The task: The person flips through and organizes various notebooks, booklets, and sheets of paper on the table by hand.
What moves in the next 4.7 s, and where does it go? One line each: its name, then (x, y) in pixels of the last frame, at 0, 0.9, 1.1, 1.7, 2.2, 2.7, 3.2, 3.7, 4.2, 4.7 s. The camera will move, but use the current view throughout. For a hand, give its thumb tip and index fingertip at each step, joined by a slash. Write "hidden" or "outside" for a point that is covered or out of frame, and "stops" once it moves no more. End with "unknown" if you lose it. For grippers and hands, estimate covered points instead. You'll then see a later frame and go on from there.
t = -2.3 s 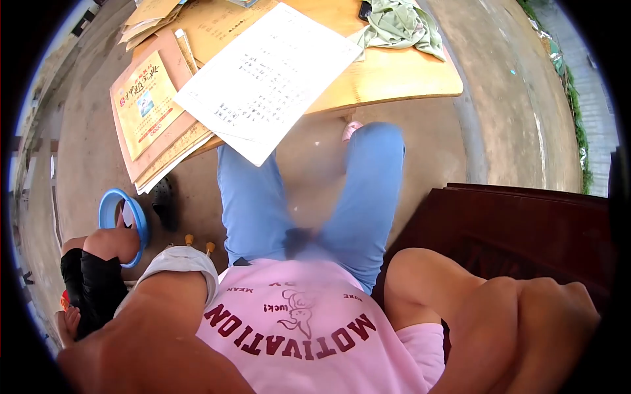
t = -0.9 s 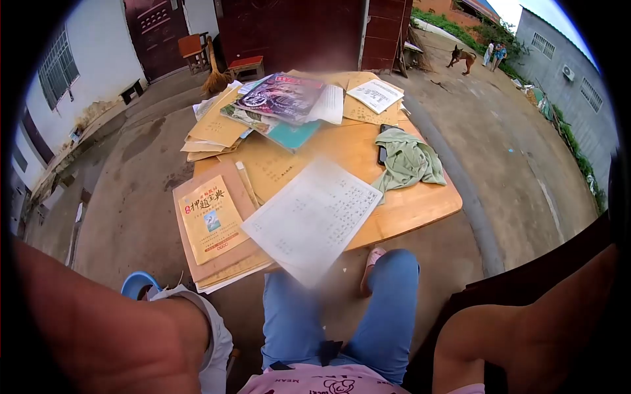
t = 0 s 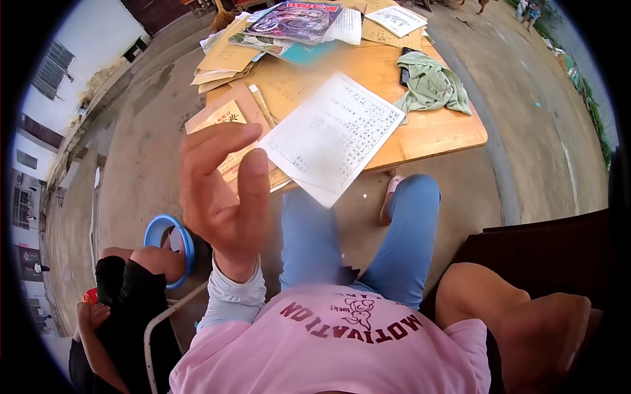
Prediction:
white coverless notebook with handwriting: (331, 136) (345, 138) (348, 142) (364, 162) (363, 163) (361, 163) (364, 163) (365, 164) (363, 159) (367, 155)
left hand: (259, 151)/(244, 131) (310, 161)/(324, 158) (313, 168)/(322, 172) (309, 179)/(327, 181) (311, 179)/(328, 177) (312, 183)/(329, 173) (313, 178)/(329, 173) (319, 178)/(330, 173) (304, 173)/(319, 170) (279, 188)/(280, 175)

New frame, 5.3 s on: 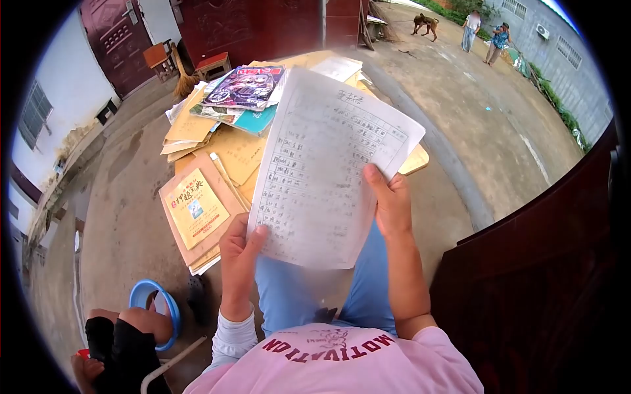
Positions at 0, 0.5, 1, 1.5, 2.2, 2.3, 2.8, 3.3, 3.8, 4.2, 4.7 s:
white coverless notebook with handwriting: (323, 169) (320, 187) (304, 212) (299, 197) (284, 205) (293, 210) (277, 214) (259, 210) (247, 216) (278, 210) (288, 212)
left hand: (262, 226)/(264, 218) (270, 228)/(271, 223) (279, 219)/(269, 196) (285, 204)/(296, 207) (252, 219)/(259, 223) (259, 224)/(264, 229) (214, 220)/(227, 211) (197, 228)/(205, 225) (204, 225)/(217, 218) (217, 229)/(221, 224) (209, 225)/(209, 218)
right hand: (370, 166)/(363, 156) (363, 181)/(356, 166) (339, 227)/(343, 210) (297, 267)/(303, 228) (348, 225)/(325, 218) (348, 226)/(327, 214) (336, 240)/(333, 219) (307, 217)/(290, 188) (261, 209)/(239, 183) (338, 187)/(328, 163) (367, 230)/(362, 228)

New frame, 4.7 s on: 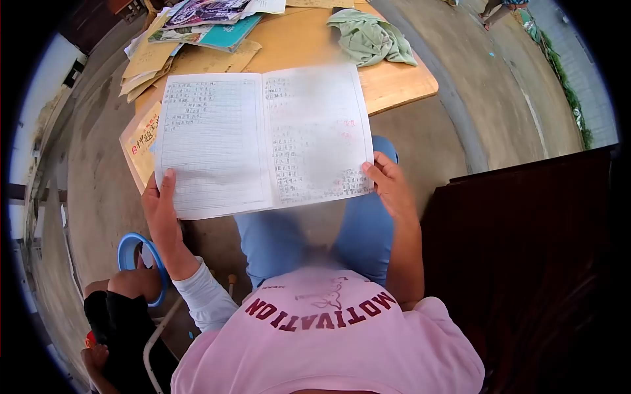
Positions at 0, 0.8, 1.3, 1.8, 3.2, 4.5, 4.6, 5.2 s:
left hand: (168, 170)/(171, 161) (168, 170)/(172, 162) (166, 169)/(171, 160) (165, 168)/(169, 160) (165, 175)/(170, 169) (165, 183)/(171, 173) stops
right hand: (366, 163)/(359, 160) (364, 160)/(356, 163) (362, 160)/(356, 164) (363, 163)/(355, 164) (374, 148)/(378, 146) (377, 163)/(370, 162) (376, 161)/(372, 166) (375, 155)/(376, 164)

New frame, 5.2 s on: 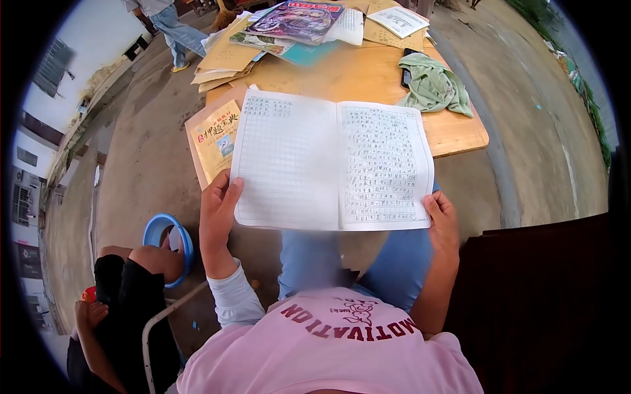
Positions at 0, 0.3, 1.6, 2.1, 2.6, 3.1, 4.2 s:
white coverless notebook with handwriting: (335, 164) (339, 162) (313, 158) (316, 160) (297, 160) (382, 132) (247, 158)
left hand: (240, 179)/(247, 171) (244, 181)/(250, 171) (223, 176)/(252, 175) (223, 174)/(253, 175) (229, 174)/(256, 172) (310, 210)/(309, 146) (192, 183)/(186, 161)
right hand: (427, 196)/(426, 204) (431, 186)/(421, 182) (371, 175)/(366, 168) (376, 186)/(365, 169) (309, 236)/(308, 185) (397, 185)/(393, 167) unknown

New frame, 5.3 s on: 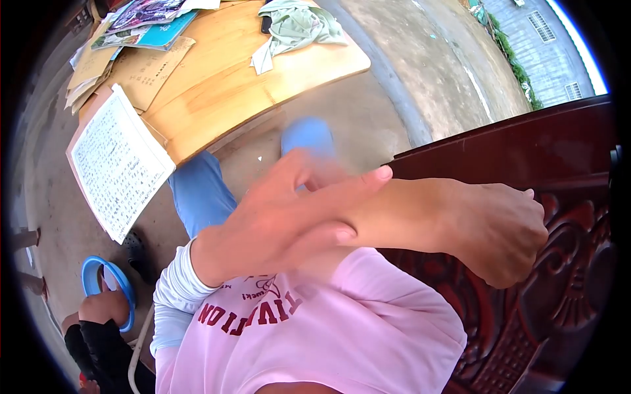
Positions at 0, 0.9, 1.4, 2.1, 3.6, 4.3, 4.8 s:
white coverless notebook with handwriting: (118, 165) (118, 165) (105, 160) (89, 163) (97, 155) stops
tan exercise book with green title: (91, 61) (91, 61) (91, 61) (91, 61) (107, 62) (214, 130) (215, 128)
left hand: (348, 238)/(372, 183) (82, 221)/(75, 210) (85, 208)/(76, 199) (88, 175)/(68, 167) (89, 64)/(90, 59) (156, 140)/(161, 123) (201, 134)/(205, 126)
right hand: (530, 208)/(498, 224) (165, 130)/(158, 117) (133, 155)/(129, 130) (126, 149)/(122, 126) (194, 87)/(191, 91) (263, 142)/(256, 117) (260, 150)/(256, 119)

